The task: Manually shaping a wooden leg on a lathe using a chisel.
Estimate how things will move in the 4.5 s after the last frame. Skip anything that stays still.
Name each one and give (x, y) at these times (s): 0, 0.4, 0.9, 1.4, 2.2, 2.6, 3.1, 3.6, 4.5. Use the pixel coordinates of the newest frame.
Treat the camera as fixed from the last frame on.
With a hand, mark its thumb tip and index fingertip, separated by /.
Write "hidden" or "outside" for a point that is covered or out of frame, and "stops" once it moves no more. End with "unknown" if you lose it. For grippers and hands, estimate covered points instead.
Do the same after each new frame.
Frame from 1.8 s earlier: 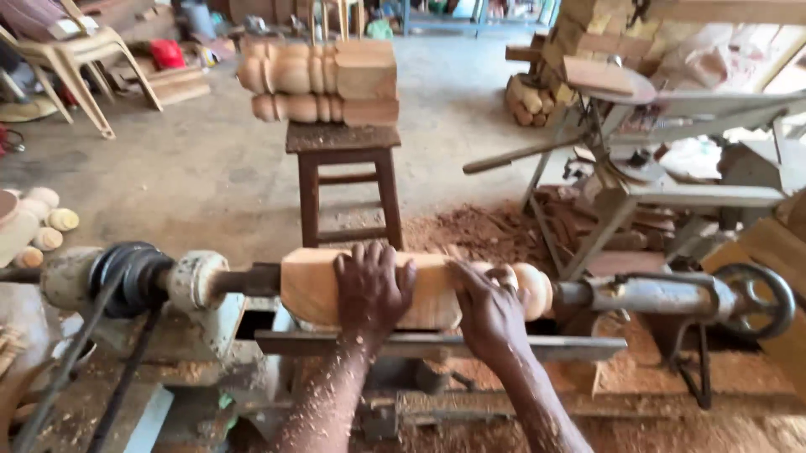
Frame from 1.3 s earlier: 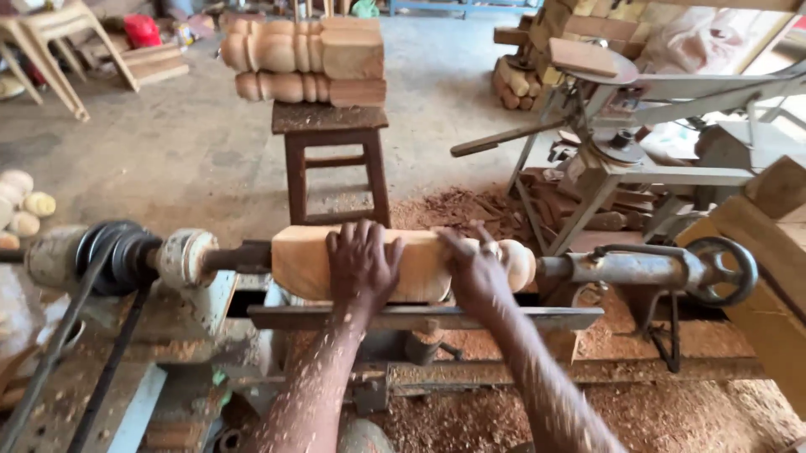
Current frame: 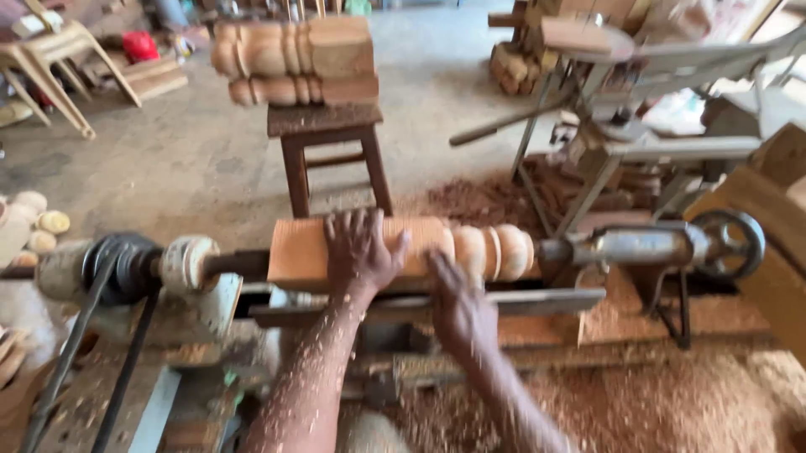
partly turned wooden leg: (403, 253) (399, 258) (397, 257) (389, 253) (395, 259) (386, 268) (400, 248) (395, 254) (393, 261)
flat brown sanding strip: (436, 257) (449, 256) (426, 220) (419, 215) (426, 226) (422, 246) (423, 214) (414, 210) (426, 251)
left hand: (401, 232)/(371, 211) (403, 240)/(373, 219) (404, 235)/(372, 211) (397, 233)/(359, 209) (394, 224)/(368, 214) (386, 227)/(358, 218) (386, 216)/(361, 204) (389, 220)/(364, 211) (385, 229)/(361, 224)
right hand: (434, 279)/(428, 248) (451, 278)/(451, 246) (434, 251)/(429, 220) (423, 244)/(419, 213) (433, 240)/(425, 216) (437, 232)/(430, 209) (418, 230)/(410, 203) (420, 247)/(414, 216) (416, 239)/(408, 204)

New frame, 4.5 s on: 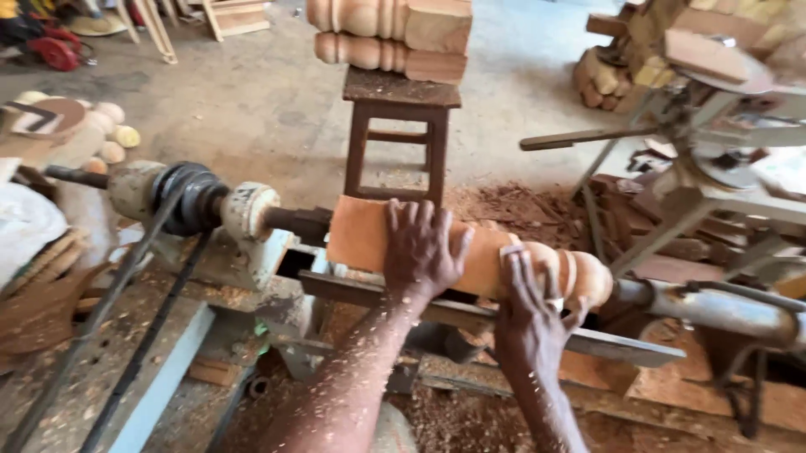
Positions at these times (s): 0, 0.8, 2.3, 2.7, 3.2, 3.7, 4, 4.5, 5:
partly turned wooden leg: (470, 258) (448, 252) (453, 254) (460, 252) (455, 243) (456, 253) (456, 252) (460, 254) (453, 253)
flat brown sanding strip: (510, 257) (565, 314) (499, 266) (503, 245) (510, 243) (484, 316) (534, 272) (521, 238) (521, 250)
left hand: (470, 222)/(443, 210) (456, 201)/(432, 191) (462, 206)/(432, 197) (463, 205)/(430, 196) (463, 204)/(431, 194) (472, 206)/(435, 205) (469, 210)/(433, 206) (466, 211)/(430, 205) (463, 209)/(427, 201)
right hand: (502, 241)/(503, 201) (565, 343)/(573, 311) (515, 278)/(512, 242) (511, 271)/(507, 236) (511, 283)/(514, 241) (517, 353)/(494, 310) (534, 309)/(539, 267) (519, 274)/(524, 240) (521, 280)/(523, 243)

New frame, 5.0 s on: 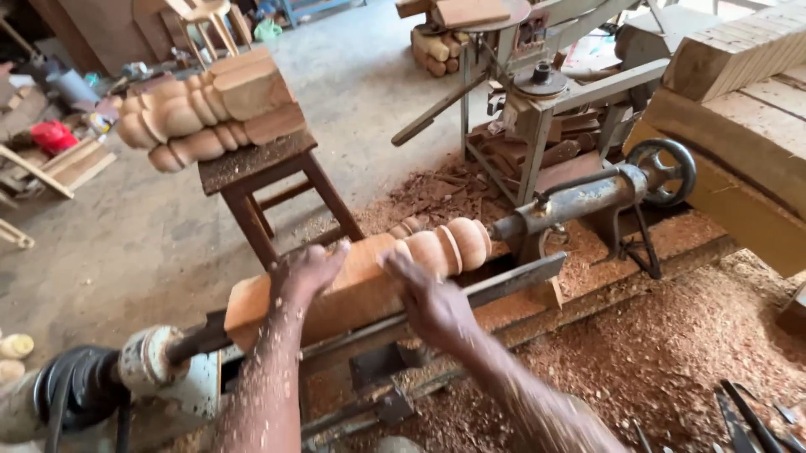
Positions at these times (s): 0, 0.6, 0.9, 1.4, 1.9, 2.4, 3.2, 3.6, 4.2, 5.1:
flat brown sanding strip: (388, 258) (456, 322) (461, 298) (388, 278) (424, 255) (378, 225) (380, 233) (379, 247) (357, 228) (387, 259)
left hand: (343, 241)/(315, 249) (349, 240)/(322, 254) (347, 252)/(315, 243) (350, 253)/(317, 244) (330, 243)/(314, 264) (333, 235)/(315, 255) (335, 245)/(313, 255) (332, 242)/(311, 249) (320, 240)/(299, 251) (328, 242)/(306, 251)
right hand: (401, 283)/(388, 251) (475, 350)/(462, 314) (480, 329)/(469, 291) (413, 303)/(386, 261) (438, 278)/(427, 245) (396, 257)/(382, 218) (396, 255)/(376, 219) (393, 266)/(366, 227) (387, 261)/(362, 226) (399, 282)/(387, 251)

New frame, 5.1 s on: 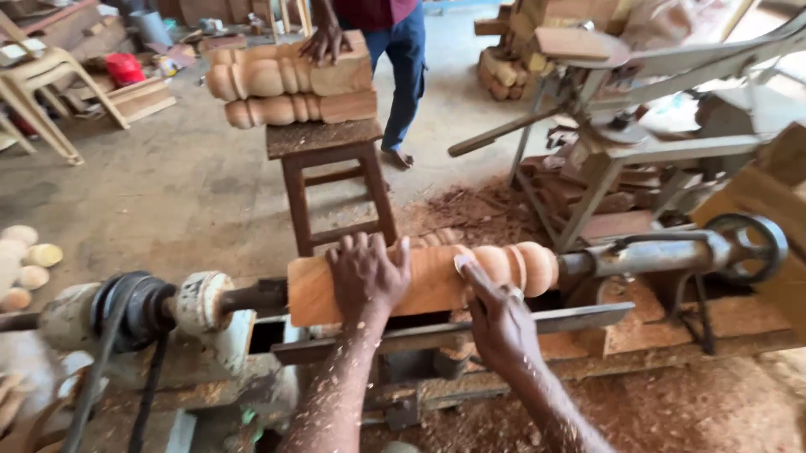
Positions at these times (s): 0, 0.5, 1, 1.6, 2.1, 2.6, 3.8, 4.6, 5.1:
partly turned wooden leg: (423, 279) (415, 274) (418, 277) (421, 278) (445, 281) (449, 289) (455, 283) (430, 277) (443, 276)
flat brown sanding strip: (463, 264) (476, 313) (463, 259) (485, 341) outside outside outside hidden hidden
left hand: (403, 234)/(374, 237) (402, 239)/(373, 248) (408, 247)/(374, 237) (412, 247)/(380, 242) (429, 286)/(395, 268) (486, 266)/(466, 237) (481, 247)/(471, 245) (392, 240)/(374, 261) (405, 274)/(378, 278)
right hand: (471, 291)/(464, 256) (493, 347)/(482, 312) (477, 287)/(468, 254) (517, 366)/(495, 334) outside outside outside unknown

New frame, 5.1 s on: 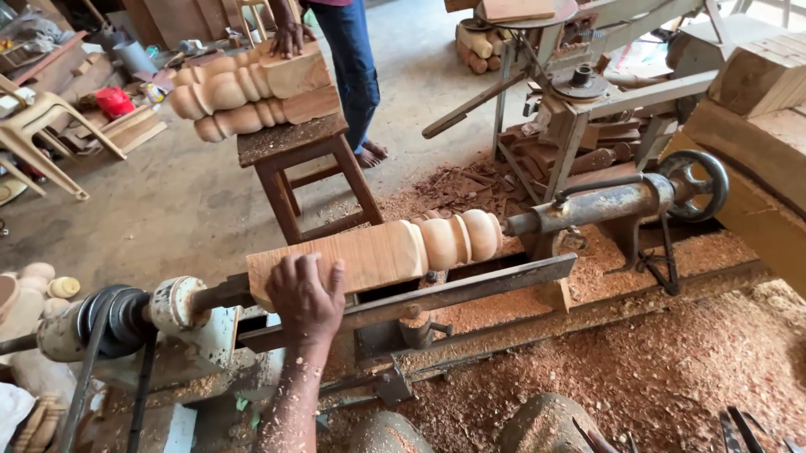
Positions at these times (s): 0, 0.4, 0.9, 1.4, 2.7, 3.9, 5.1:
flat brown sanding strip: hidden hidden (445, 236) (404, 215) (462, 259) (419, 245) (397, 233)
left hand: (335, 261)/(315, 267) (351, 270)/(310, 245) (345, 224)/(312, 229) (350, 219)/(313, 220) (345, 220)/(311, 227) (356, 233)/(314, 225) (345, 226)/(314, 229)

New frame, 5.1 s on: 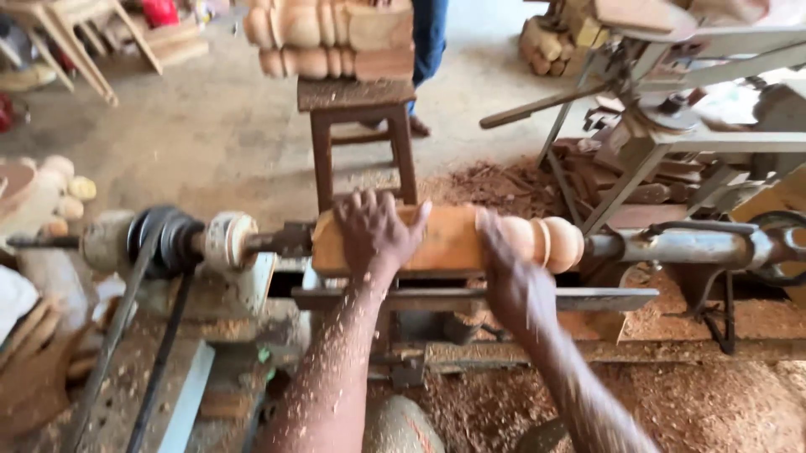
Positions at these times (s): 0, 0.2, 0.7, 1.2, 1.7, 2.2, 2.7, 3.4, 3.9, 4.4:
flat brown sanding strip: (486, 225) (494, 252) (498, 275) (556, 337) (501, 309) (492, 228) (494, 203) (603, 281) (543, 321) (500, 242)
left hand: (425, 202)/(385, 196) (431, 200)/(384, 186) (426, 203)/(384, 204) (413, 208)/(385, 227) (426, 216)/(393, 199) (422, 211)/(393, 207) (429, 206)/(400, 205) (423, 215)/(391, 215) (432, 224)/(393, 217) (439, 218)/(402, 196)
right hand: (502, 299)/(499, 256) (500, 296)/(498, 249) (510, 301)/(500, 259) (578, 359)/(564, 328) (516, 342)/(517, 307) (502, 264)/(494, 224) (509, 261)/(501, 218) (640, 299)/(618, 278) (561, 342)/(554, 305) (523, 277)/(498, 238)

